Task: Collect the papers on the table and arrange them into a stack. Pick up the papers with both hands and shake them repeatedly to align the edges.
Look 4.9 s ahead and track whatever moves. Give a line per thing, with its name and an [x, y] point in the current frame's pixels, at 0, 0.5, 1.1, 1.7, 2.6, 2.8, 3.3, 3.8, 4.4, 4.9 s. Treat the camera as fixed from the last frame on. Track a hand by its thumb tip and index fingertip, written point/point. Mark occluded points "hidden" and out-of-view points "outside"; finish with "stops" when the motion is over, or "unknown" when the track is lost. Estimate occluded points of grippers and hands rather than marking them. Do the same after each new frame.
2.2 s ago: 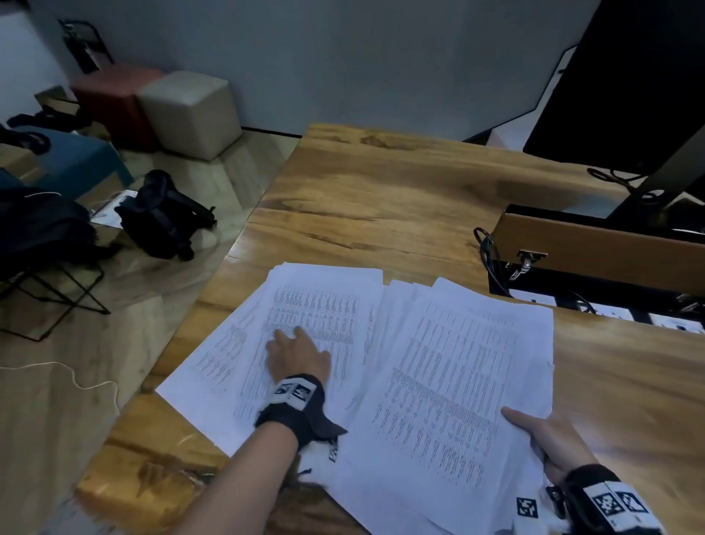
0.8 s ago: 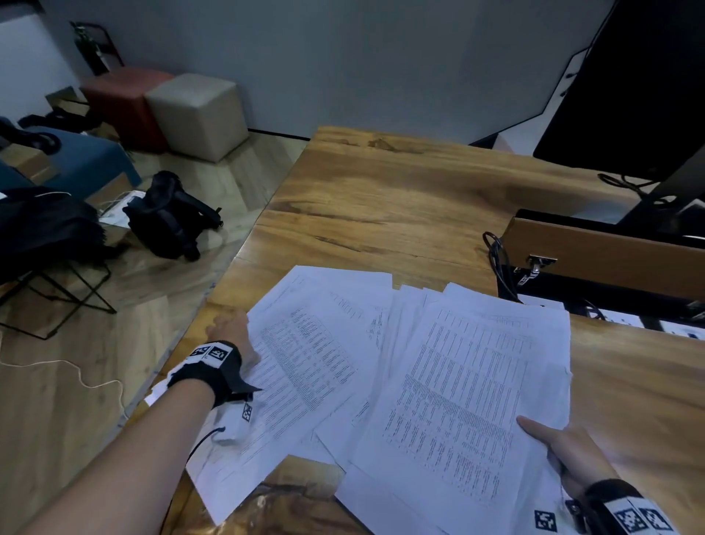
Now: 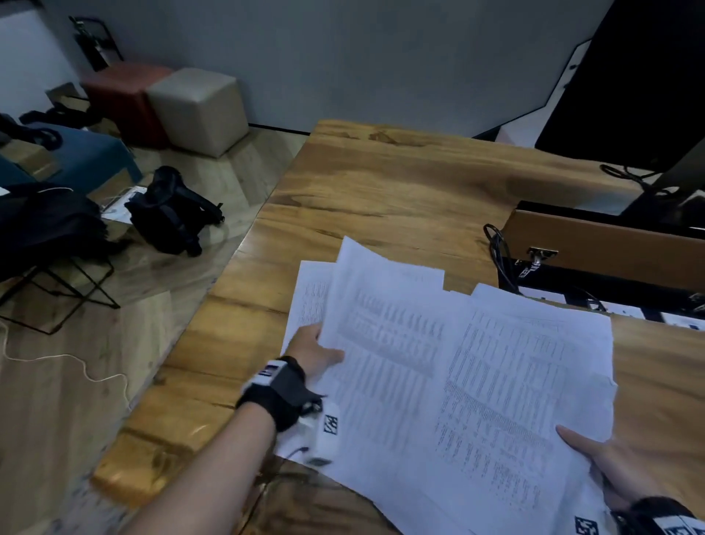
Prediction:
stack of printed white papers: [452, 392] [451, 390] [442, 385] [431, 380] [402, 391] [405, 383] [405, 379] [422, 263] [454, 211] [435, 242]
left hand: [343, 354]/[344, 339] [347, 363]/[329, 333] [294, 342]/[298, 339] [302, 258]/[297, 233] [360, 352]/[353, 332] [352, 342]/[320, 312] [374, 343]/[368, 327] [352, 296]/[348, 273] [357, 280]/[345, 245] [345, 293]/[336, 262]
right hand: [554, 432]/[551, 418] [536, 425]/[537, 415] [528, 416]/[526, 401] [488, 393]/[489, 384] [446, 371]/[442, 363] [449, 379]/[446, 363] [451, 371]/[444, 362] [477, 324]/[473, 308] [490, 315]/[512, 281] [474, 320]/[488, 285]

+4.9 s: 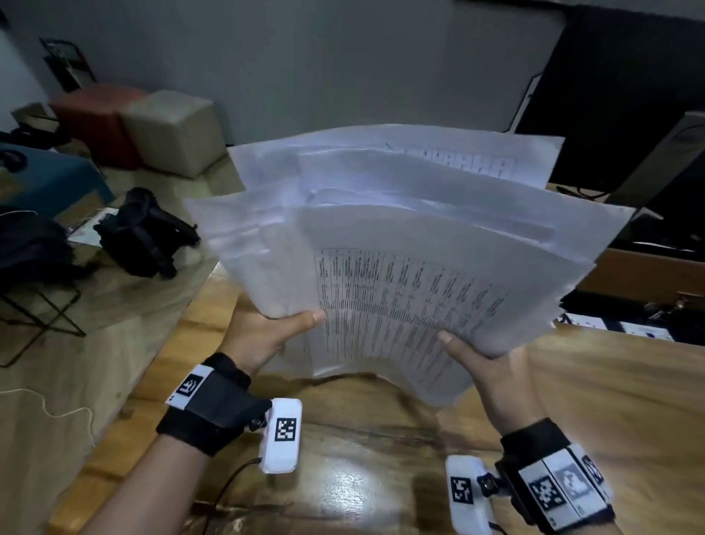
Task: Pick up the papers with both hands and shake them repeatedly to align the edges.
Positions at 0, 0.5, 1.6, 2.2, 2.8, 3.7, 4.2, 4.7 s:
stack of printed white papers: [402, 265] [394, 298] [394, 321] [390, 330] [383, 330] [381, 407] [371, 406] [365, 402]
left hand: [317, 317]/[308, 287] [328, 325]/[316, 292] [329, 329]/[321, 291] [342, 317]/[331, 279] [338, 345]/[320, 309] [299, 444]/[298, 419] [291, 422]/[293, 397] [309, 398]/[303, 371]
right hand: [442, 339]/[453, 305] [434, 353]/[441, 321] [440, 356]/[450, 311] [434, 342]/[445, 304] [428, 363]/[433, 328] [486, 417]/[455, 422] [465, 416]/[462, 415] [442, 414]/[440, 404]

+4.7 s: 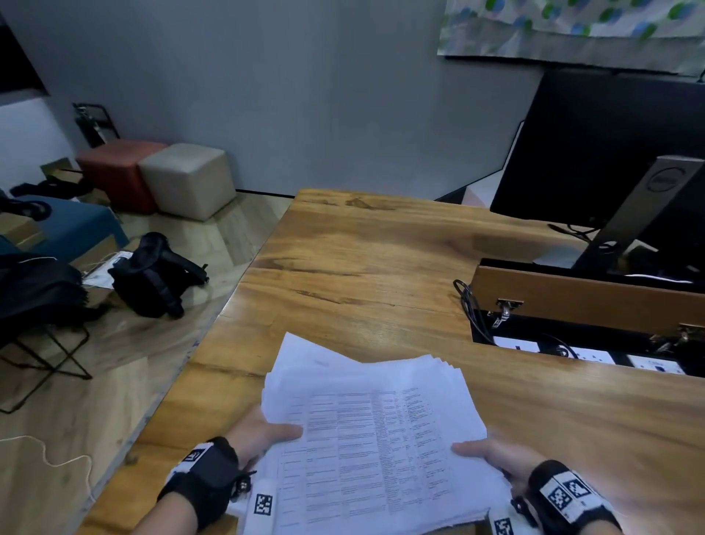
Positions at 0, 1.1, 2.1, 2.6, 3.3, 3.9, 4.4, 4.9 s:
stack of printed white papers: [369, 443] [390, 387] [396, 406] [400, 403] [395, 406] [381, 426] [370, 441] [385, 397]
left hand: [312, 440]/[307, 412] [304, 391]/[297, 360] [299, 403]/[290, 370] [313, 401]/[293, 362] [309, 400]/[297, 371] unknown
right hand: [447, 455]/[445, 446] [468, 411]/[475, 395] [471, 444]/[482, 411] [471, 434]/[489, 415] [466, 449]/[473, 425] unknown

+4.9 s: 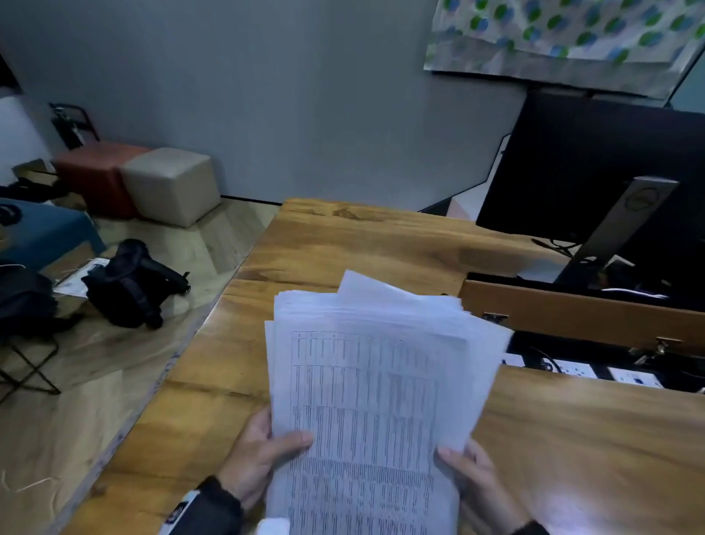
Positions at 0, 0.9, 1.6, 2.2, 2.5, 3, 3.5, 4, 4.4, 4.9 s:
stack of printed white papers: [372, 419] [387, 408] [390, 375] [386, 397] [390, 389] [389, 409] [395, 403] [399, 398] [386, 406] [389, 407]
left hand: [318, 452]/[316, 413] [342, 425]/[339, 390] [337, 392]/[334, 353] [339, 393]/[333, 349] [350, 382]/[342, 342] [342, 391]/[324, 336] [355, 415]/[344, 369] [352, 403]/[340, 357] [350, 413]/[332, 366] [349, 397]/[320, 334]
right hand: [433, 486]/[413, 436] [522, 376]/[452, 356] [441, 409]/[448, 373] [452, 403]/[457, 349] [436, 403]/[446, 365] [438, 407]/[449, 370] [431, 431]/[437, 398] [436, 423]/[441, 387] [412, 430]/[427, 384] [453, 425]/[460, 368]

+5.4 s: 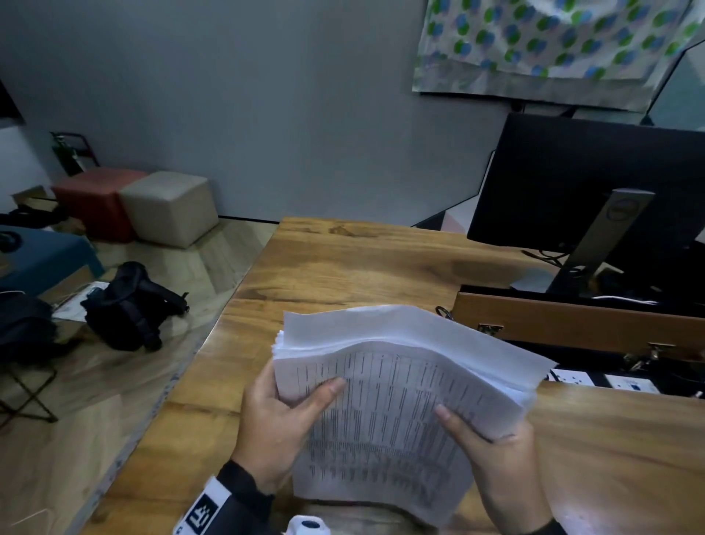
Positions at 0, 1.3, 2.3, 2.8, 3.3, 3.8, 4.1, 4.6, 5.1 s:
stack of printed white papers: [394, 410] [386, 422] [381, 412] [380, 406] [391, 416] [398, 404] [388, 417] [377, 422] [373, 415]
left hand: [341, 397]/[327, 363] [325, 385]/[306, 362] [336, 388]/[326, 383] [339, 392]/[312, 335] [363, 416]/[350, 369] [366, 404]/[353, 368] [354, 445]/[342, 413] [332, 463]/[329, 444] [327, 455]/[314, 447]
right hand: [433, 421]/[439, 400] [427, 435]/[430, 397] [420, 421]/[422, 404] [422, 423]/[422, 396] [430, 430]/[433, 390] [441, 426]/[445, 388] [403, 479]/[413, 459] [418, 436]/[412, 429] [435, 526]/outside

